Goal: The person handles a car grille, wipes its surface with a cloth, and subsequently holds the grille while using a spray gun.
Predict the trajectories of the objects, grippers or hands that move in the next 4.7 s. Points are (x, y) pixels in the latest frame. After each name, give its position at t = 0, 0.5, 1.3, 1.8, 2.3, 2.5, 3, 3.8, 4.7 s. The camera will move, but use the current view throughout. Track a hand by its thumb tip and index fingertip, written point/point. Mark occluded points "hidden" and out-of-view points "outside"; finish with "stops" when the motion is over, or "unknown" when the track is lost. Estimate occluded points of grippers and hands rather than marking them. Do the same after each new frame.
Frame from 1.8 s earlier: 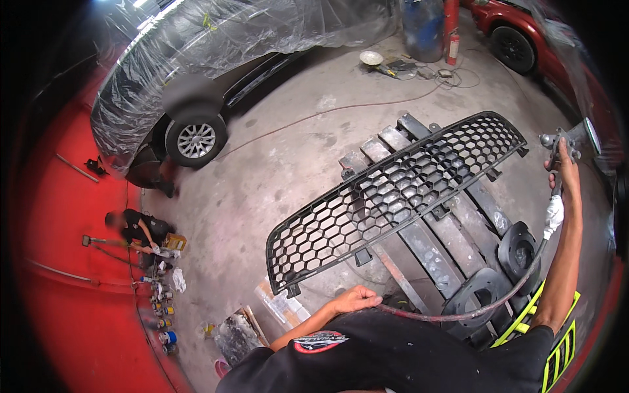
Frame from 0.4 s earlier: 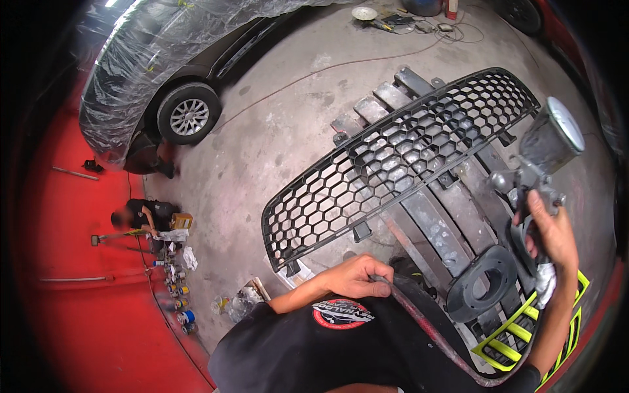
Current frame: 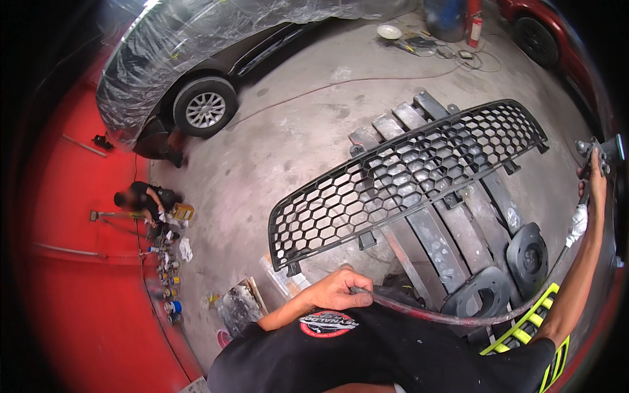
metal spray gun with paint cup: (599, 152) (488, 124) (584, 215) (487, 288) (349, 315) (328, 313) (300, 296) (299, 286) (386, 316)
red air hose: (467, 321) (460, 346) (402, 371) (339, 379) (357, 391) outside (353, 379) (358, 356) (291, 323)
left hand: (370, 303)/(362, 302) (375, 300)/(369, 299) (349, 312)/(342, 309) (318, 315)/(316, 312) (330, 312)/(329, 306) (331, 314)/(328, 307) (326, 310)/(322, 304) (318, 305)/(321, 299) (375, 337)/(373, 301)
right hand: (592, 149)/(585, 167) (489, 144)/(487, 161) (571, 225)/(562, 237) (467, 308)/(460, 313) (334, 336)/(344, 339) (315, 338)/(325, 341) (288, 315)/(303, 324) (286, 318)/(303, 320) (355, 334)/(372, 319)

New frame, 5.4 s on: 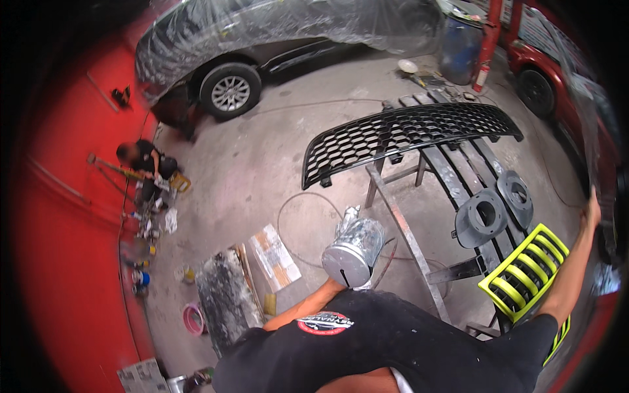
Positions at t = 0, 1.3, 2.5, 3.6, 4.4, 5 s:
black honeycomb car grille: (415, 131) (415, 131) (415, 131) (415, 131) (415, 131) (422, 200)
metal spray gun with paint cup: hidden (347, 243) (229, 139) (337, 72) (326, 109) (348, 87)
red air hose: hidden (392, 274) (264, 180) (308, 106) (361, 92) (332, 99)
right hand: (593, 186)/(589, 202) (486, 175)/(486, 178) (336, 268)/(340, 272) (308, 71)/(327, 76) (347, 102)/(347, 118) (365, 91)/(359, 100)

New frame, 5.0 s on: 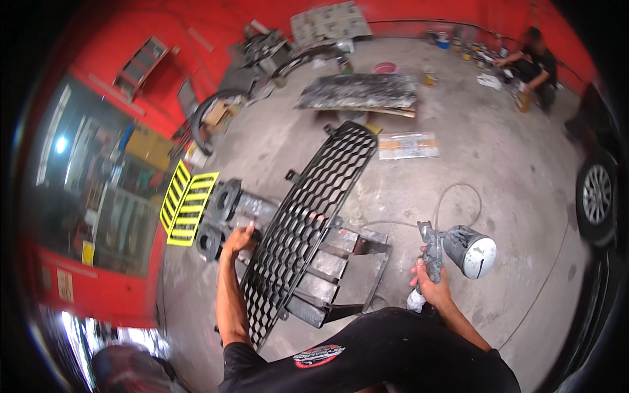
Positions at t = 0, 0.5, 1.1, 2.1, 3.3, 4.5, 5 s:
black honeycomb car grille: (303, 224) (298, 223) (294, 225) (271, 242) (275, 274) (270, 293) (270, 293)
metal spray gun with paint cup: (450, 251) (466, 260) (468, 256) (470, 228) (475, 212) (431, 153) (407, 194)
red air hose: (438, 206) (451, 212) (456, 209) (450, 193) (426, 257) (453, 288) (473, 283)
left hand: (253, 223)/(253, 237) (253, 220)/(258, 231) (244, 222)/(257, 230) (219, 231)/(225, 233) (316, 280)/(297, 271) (455, 237)/(459, 226) (340, 315)/(350, 316)
right hand: (420, 259)/(423, 249) (434, 261)/(436, 255) (437, 256)/(436, 252) (450, 232)/(442, 236) (454, 217)/(451, 218) (455, 153)/(426, 170) (417, 210)/(410, 220)

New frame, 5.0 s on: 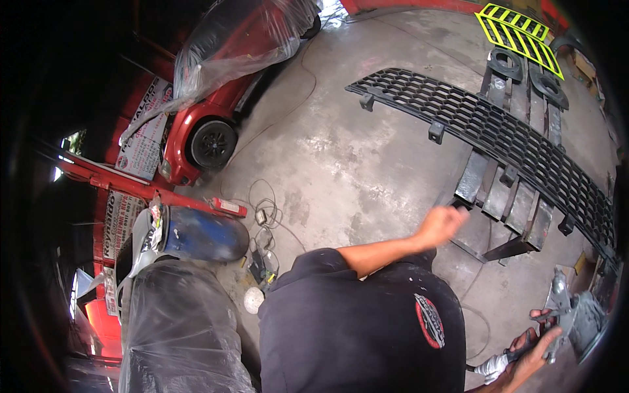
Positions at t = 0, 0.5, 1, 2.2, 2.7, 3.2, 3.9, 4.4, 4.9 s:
black honeycomb car grille: (501, 135) (479, 119) (470, 121) (466, 131) (507, 157) (507, 157) (507, 157) (507, 157) (508, 176)
metal spray gun with paint cup: (572, 314) (501, 213) (487, 179) (437, 140) (493, 180) (495, 233) (547, 309) hidden (587, 338)
red air hose: (471, 368) hidden hidden hidden (483, 255) (469, 282) (463, 303) (529, 370) (553, 319)
left hand: (464, 213)/(458, 223) (445, 127)/(439, 147) (437, 128)/(441, 150) (365, 105)/(370, 119) (397, 175)/(395, 180) (422, 250)/(426, 255) (481, 300)/(479, 297) (540, 360)/(539, 358) (606, 192)/(605, 186)
right hand: (560, 323)/(549, 310) (476, 229)/(469, 236) (461, 186)/(454, 199) (413, 151)/(418, 162) (460, 172)/(459, 184) (466, 213)/(460, 219) (538, 294)/(523, 283) unknown

